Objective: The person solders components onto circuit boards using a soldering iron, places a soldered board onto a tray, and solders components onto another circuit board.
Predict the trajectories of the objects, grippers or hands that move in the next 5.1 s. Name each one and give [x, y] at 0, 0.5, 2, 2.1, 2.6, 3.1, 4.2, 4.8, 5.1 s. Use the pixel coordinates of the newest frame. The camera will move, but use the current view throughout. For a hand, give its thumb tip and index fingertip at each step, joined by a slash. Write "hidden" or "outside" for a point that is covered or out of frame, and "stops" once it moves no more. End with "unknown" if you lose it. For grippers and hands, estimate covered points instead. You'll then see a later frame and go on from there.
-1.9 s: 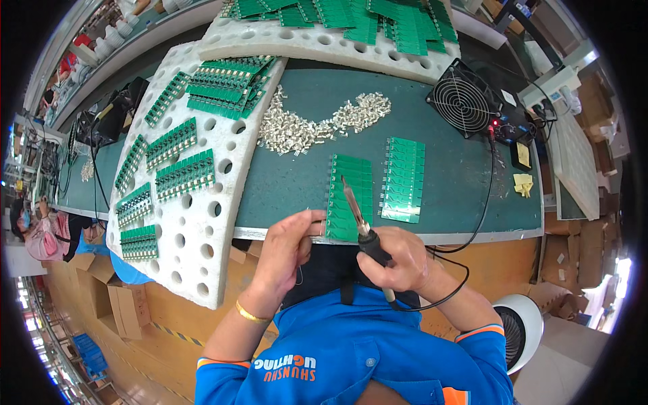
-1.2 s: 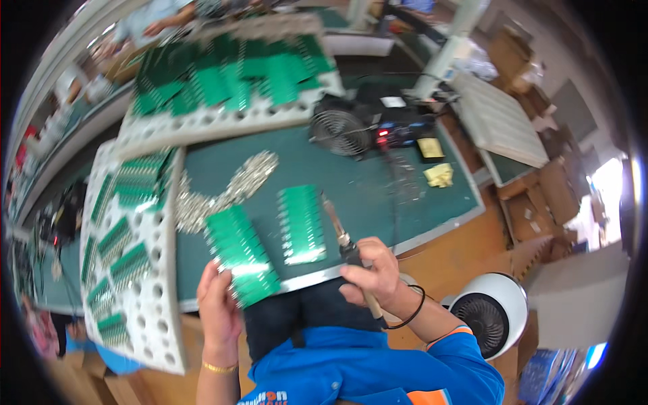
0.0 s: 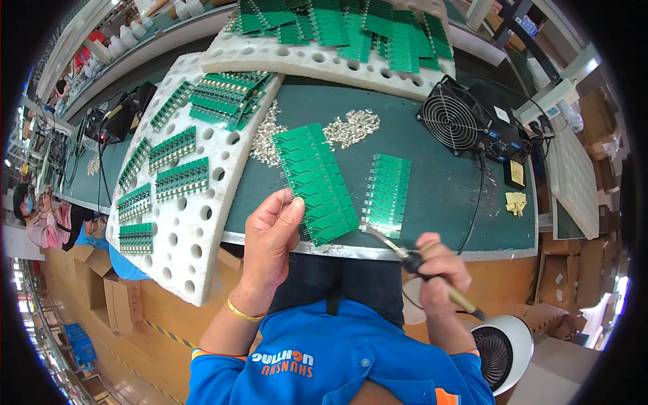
soldering iron: [417, 263] [375, 283] [361, 284] [362, 285] [372, 284] [381, 260] [379, 256] stops
green circuit board panel: [316, 183] [307, 186] [303, 192] [306, 192] [302, 193] [304, 195] [306, 202] [294, 195] [292, 193]
left hand: [298, 201]/[306, 191] [288, 202]/[298, 191] [280, 206]/[296, 197] [282, 204]/[295, 197] [278, 204]/[289, 196] [278, 203]/[291, 196] [275, 203]/[297, 200] [275, 207]/[285, 203] [275, 208]/[283, 200]
right hand: [429, 285]/[422, 268] [378, 296]/[368, 276] [359, 304]/[356, 282] [360, 304]/[357, 282] [378, 305]/[374, 281] [402, 303]/[379, 268] [380, 289]/[375, 264] stops

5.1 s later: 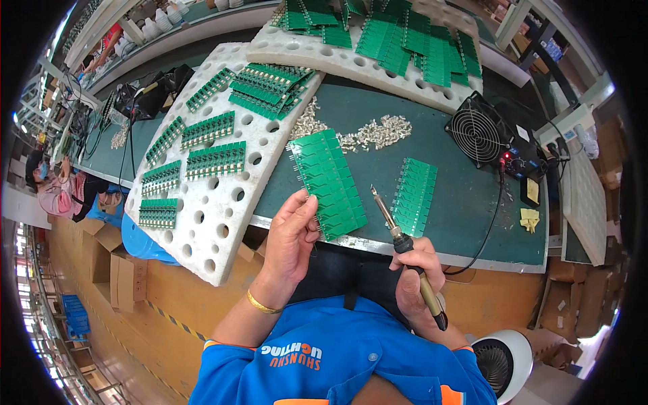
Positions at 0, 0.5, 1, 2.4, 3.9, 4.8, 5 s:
soldering iron: [405, 248] [407, 248] [403, 252] [400, 251] [397, 250] [432, 254] [445, 254]
green circuit board panel: [328, 184] [332, 184] [334, 184] [341, 190] [344, 199] [359, 137] [388, 80]
left hand: [310, 197]/[318, 191] [312, 202]/[322, 188] [311, 202]/[325, 188] [320, 208]/[334, 196] [321, 214]/[333, 201] [310, 149]/[319, 139] [327, 84]/[334, 84]
right hand: [405, 278]/[400, 254] [409, 278]/[404, 254] [415, 283]/[399, 258] [412, 280]/[396, 256] [406, 280]/[392, 257] [441, 286]/[424, 261] [453, 287]/[438, 263]

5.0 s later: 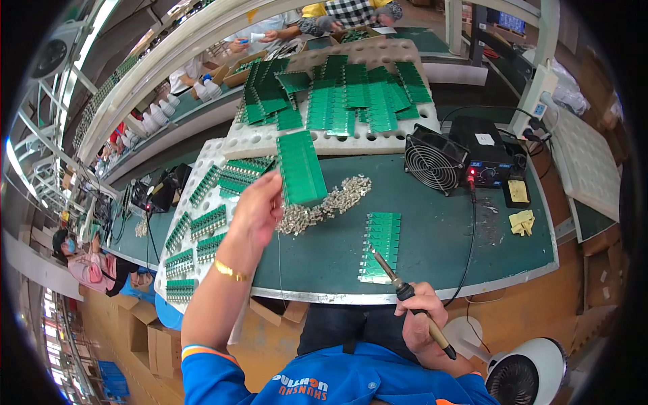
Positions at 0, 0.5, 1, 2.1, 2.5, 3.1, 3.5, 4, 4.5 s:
soldering iron: [407, 295] [433, 280] [430, 282] [407, 262] [410, 243] [405, 243] [402, 242] stops
green circuit board panel: [300, 167] [306, 90] [328, 114] stops
thin solder wire: [280, 238] [270, 179] [282, 180] [372, 284] [342, 227] [350, 225] [351, 224] [352, 225] hidden
left hand: [280, 172]/[288, 168] [284, 99]/[288, 97] [282, 114]/[283, 104] [360, 286]/[355, 289] [334, 234]/[332, 231] [340, 232]/[339, 227] stops
right hand: [418, 324]/[405, 304] [444, 309]/[429, 292] [443, 311]/[427, 294] [389, 274]/[399, 267] [403, 252]/[409, 237] [397, 243]/[400, 238] [394, 244]/[396, 238] stops

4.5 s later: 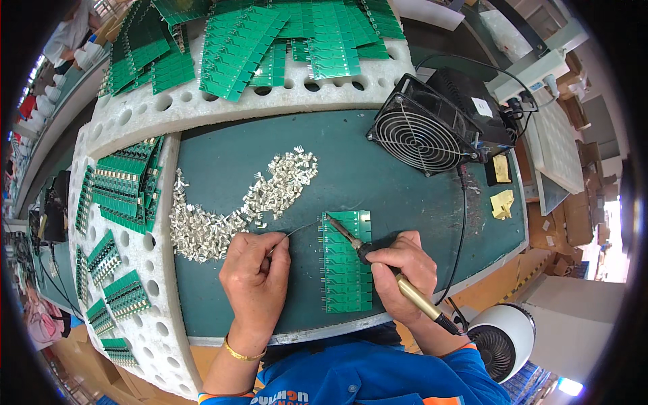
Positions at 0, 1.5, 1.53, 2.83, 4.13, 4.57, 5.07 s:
soldering iron: [379, 261] [364, 278] [364, 278] [376, 276] [374, 281] stops
thin solder wire: hidden [298, 234] [298, 233] [292, 238] [298, 238] [298, 247] [298, 248]
right hand: [368, 265]/[372, 259] [342, 298]/[358, 274] [341, 299]/[358, 275] [362, 298]/[372, 275] [369, 300]/[373, 276] [367, 299]/[373, 281] [366, 295]/[371, 281]

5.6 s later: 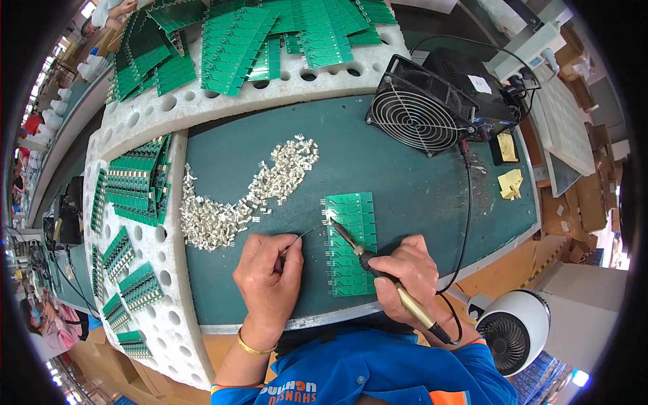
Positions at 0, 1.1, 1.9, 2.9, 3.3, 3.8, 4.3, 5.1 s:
thin solder wire: [306, 233] [310, 234] hidden [307, 234] [310, 238] [313, 239] stops
right hand: [371, 278]/[374, 262] [372, 278]/[375, 264] [365, 288]/[373, 270] [370, 286]/[377, 268] [373, 290]/[378, 273] stops

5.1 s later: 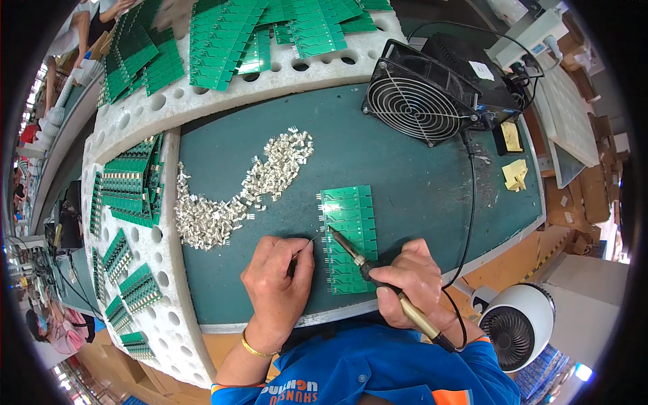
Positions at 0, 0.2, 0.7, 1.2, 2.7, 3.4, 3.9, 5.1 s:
left hand: [304, 245]/[303, 245] [304, 246]/[304, 246] [305, 247]/[304, 248] [305, 247]/[305, 247] [308, 249]/[304, 254] [312, 252]/[308, 256] [313, 252]/[309, 257] unknown

